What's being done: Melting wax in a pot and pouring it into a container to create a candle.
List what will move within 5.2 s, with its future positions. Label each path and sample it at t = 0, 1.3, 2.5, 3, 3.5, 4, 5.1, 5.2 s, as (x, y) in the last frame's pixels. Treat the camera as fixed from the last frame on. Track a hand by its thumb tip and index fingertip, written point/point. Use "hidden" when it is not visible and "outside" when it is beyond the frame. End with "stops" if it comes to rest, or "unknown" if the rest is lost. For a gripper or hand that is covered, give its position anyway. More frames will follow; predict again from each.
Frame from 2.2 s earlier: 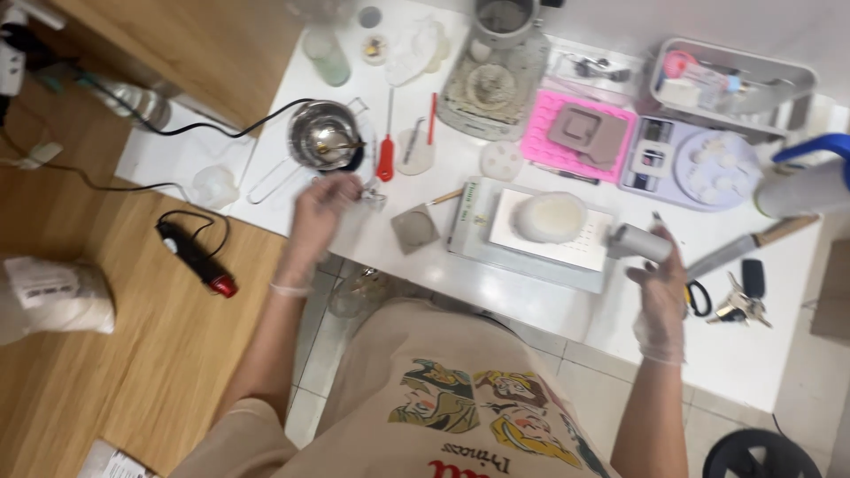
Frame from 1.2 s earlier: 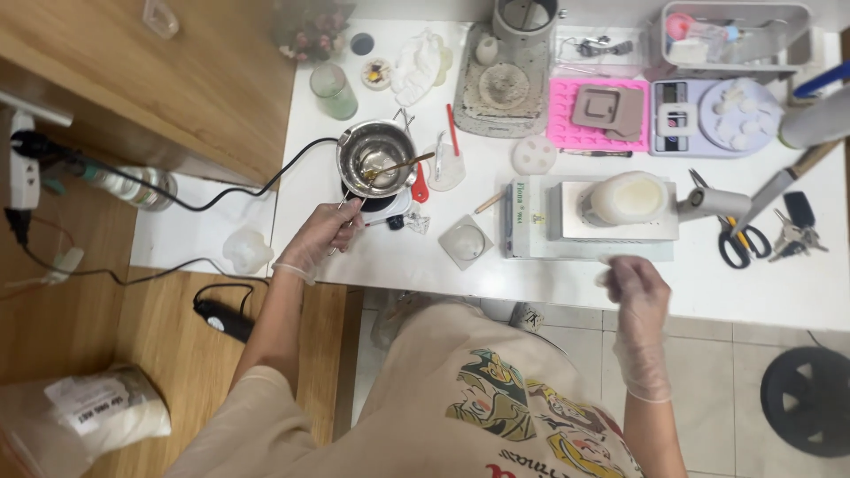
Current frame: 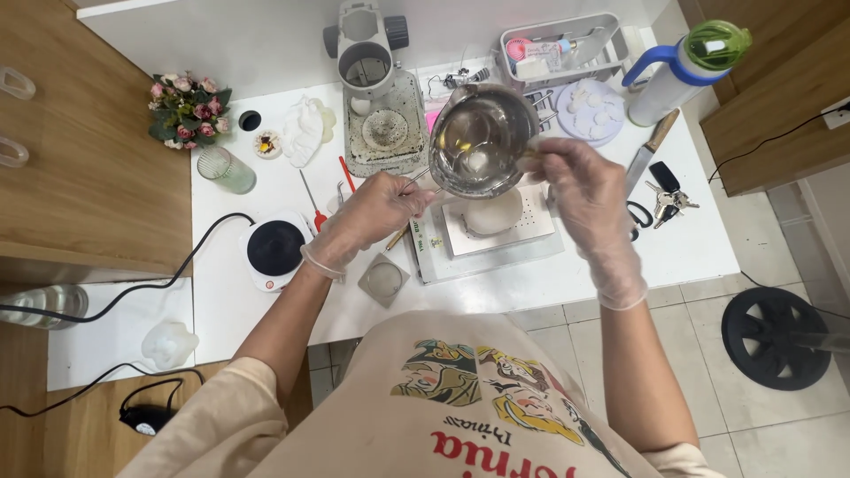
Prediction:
steel melting pot: (483, 141) (501, 149) (505, 153) (508, 151) (510, 153) (513, 156) stops
long gold stirring spoon: (502, 154) (538, 169) (533, 181) (538, 179) (539, 181) (542, 182) (560, 183) (560, 182)
left hand: (434, 198)/(423, 214) (443, 192)/(427, 189) (445, 193)/(429, 191) (447, 192)/(430, 191) stops
right hand: (541, 161)/(531, 148) (575, 183)/(564, 168) (577, 200)/(563, 192) (583, 197)/(570, 186) (582, 200)/(569, 190) (587, 203)/(573, 189) stops

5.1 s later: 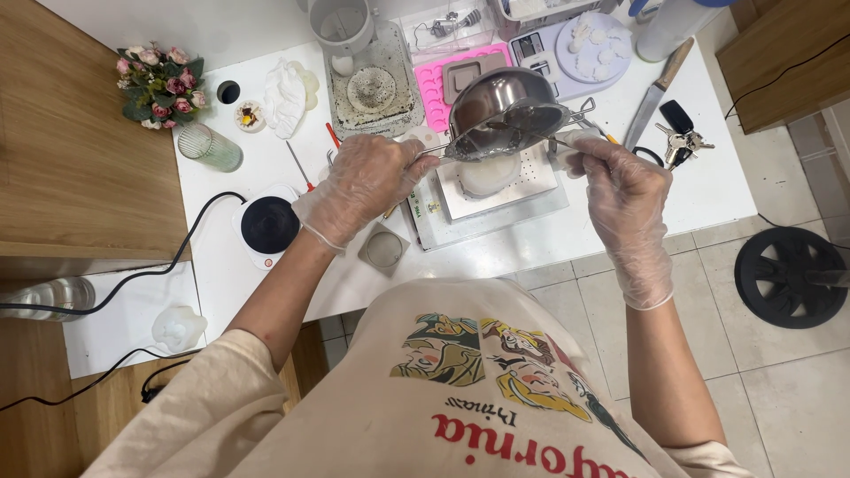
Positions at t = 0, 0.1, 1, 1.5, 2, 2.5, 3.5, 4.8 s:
long gold stirring spoon: (552, 139) (552, 138) (561, 137) (563, 131) (562, 129) (564, 135) (568, 139) (570, 144)
right hand: (586, 157)/(575, 147) (586, 157)/(575, 147) (594, 154)/(582, 143) (605, 152)/(592, 139) (603, 147)/(591, 137) (599, 151)/(587, 141) (603, 158)/(593, 146) (604, 159)/(594, 150)

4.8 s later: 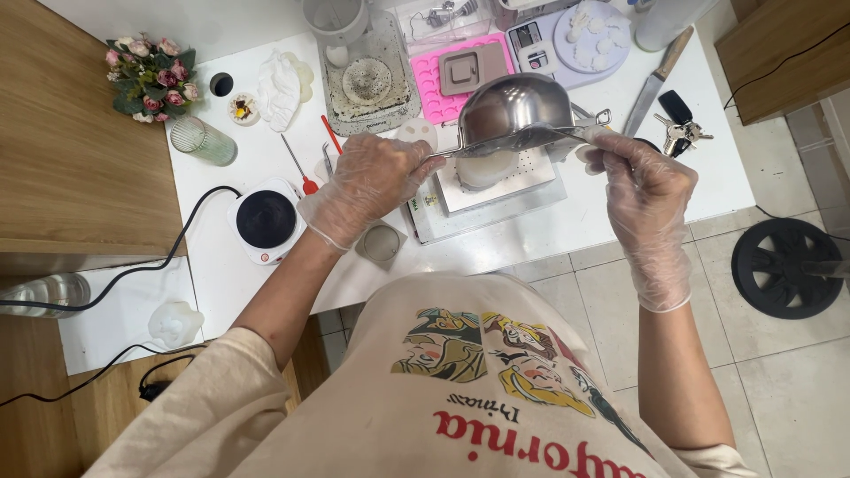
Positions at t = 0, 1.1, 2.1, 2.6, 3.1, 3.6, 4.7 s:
steel melting pot: (515, 114) (503, 100) (502, 99) (501, 98) (499, 93) (484, 85) (470, 88)
long gold stirring spoon: (568, 134) (563, 160) (545, 165) (552, 162) (568, 167) (545, 161) (517, 129)
left hand: (443, 165)/(418, 163) (437, 157)/(418, 152) (435, 156)/(416, 153) (435, 157)/(418, 149) (434, 153)/(415, 148) (430, 154)/(414, 154) (425, 162)/(412, 173)
right hand: (603, 149)/(593, 140) (620, 173)/(606, 165) (589, 183)/(579, 173) (594, 184)/(584, 172) (631, 182)/(619, 174) (603, 178)/(589, 166) (571, 163)/(560, 148)

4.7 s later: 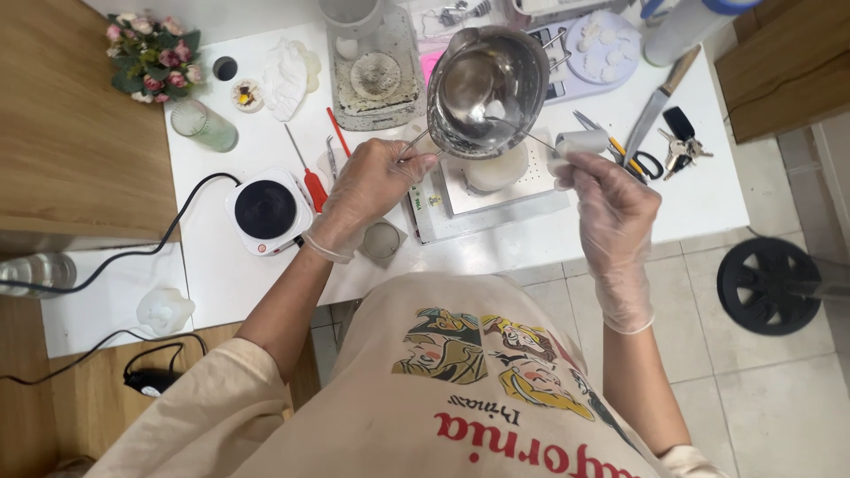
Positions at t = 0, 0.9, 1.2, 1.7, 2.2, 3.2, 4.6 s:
steel melting pot: (486, 92) (237, 219) (224, 224) (214, 215) (220, 218) (218, 224) (229, 221)
long gold stirring spoon: (527, 135) (296, 186) (257, 199) (234, 204) (241, 205) (236, 207) (240, 220)
left hand: (434, 161)/(420, 171) (274, 257)/(285, 268) (275, 254)/(284, 268) (259, 250)/(255, 254) (253, 309)/(251, 310) (272, 289)/(244, 283) (237, 290)/(246, 294)
right hand: (578, 173)/(569, 157) (335, 176)/(320, 172) (286, 186)/(274, 183) (246, 195)/(239, 193) (254, 188)/(247, 190) (246, 189)/(245, 188) (248, 206)/(246, 205)

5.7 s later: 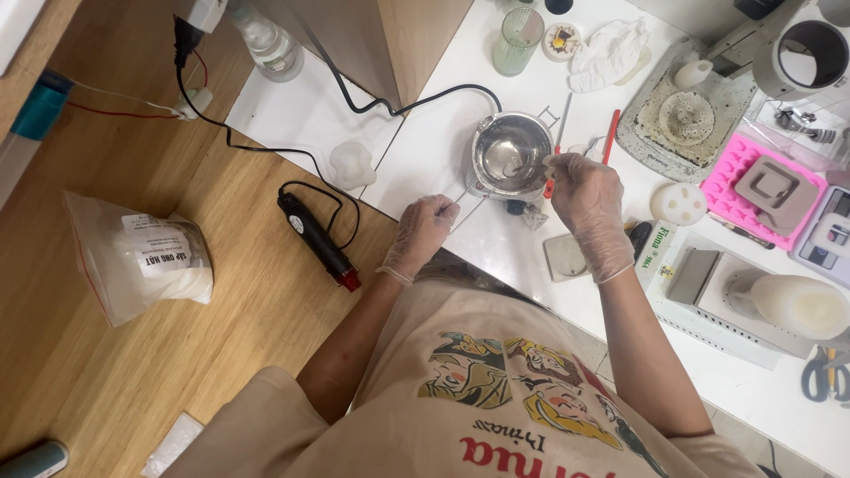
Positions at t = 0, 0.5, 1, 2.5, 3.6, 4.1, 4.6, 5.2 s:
long gold stirring spoon: (533, 166) (533, 155) (532, 155) (526, 149) (521, 162) (516, 161) (523, 143) (534, 156)

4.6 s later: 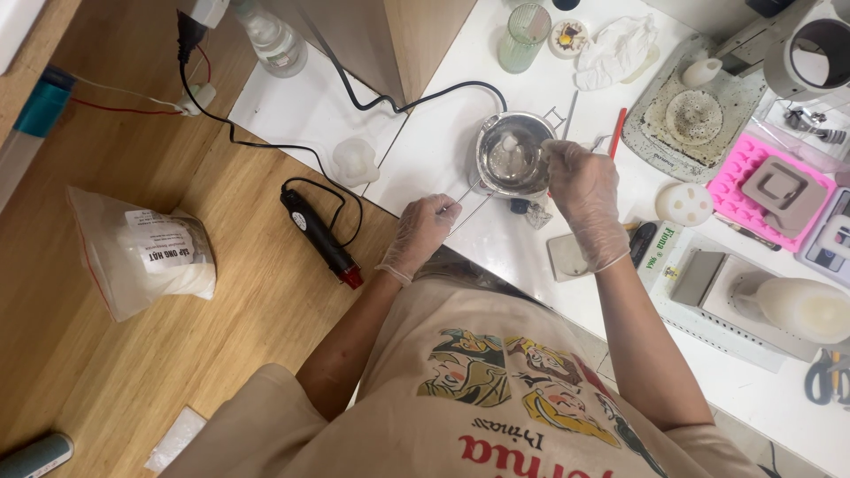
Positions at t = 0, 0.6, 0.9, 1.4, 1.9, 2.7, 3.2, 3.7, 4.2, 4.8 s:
steel melting pot: (517, 154) (518, 153) (518, 155) (517, 157) (518, 159) (522, 159) (554, 156) stops
long gold stirring spoon: (527, 143) (538, 157) (533, 149) (540, 168) (540, 161) (555, 173) (561, 160) (577, 159) (587, 159) (577, 160)
left hand: (460, 207)/(455, 209) (461, 207)/(457, 209) (461, 208)/(456, 210) (460, 209)/(455, 213) (460, 210)/(456, 212) (464, 208)/(455, 212) (444, 213)/(439, 221) (463, 225)/(459, 229) (459, 234)/(457, 240) (461, 232)/(459, 236)
right hand: (551, 153)/(549, 145) (569, 156)/(559, 153) (563, 153)/(551, 150) (573, 167)/(558, 162) (568, 159)/(558, 154) (588, 180)/(578, 175) (582, 171)/(580, 167) (595, 165)/(587, 159) (616, 153)/(606, 148) (604, 165)/(591, 157)

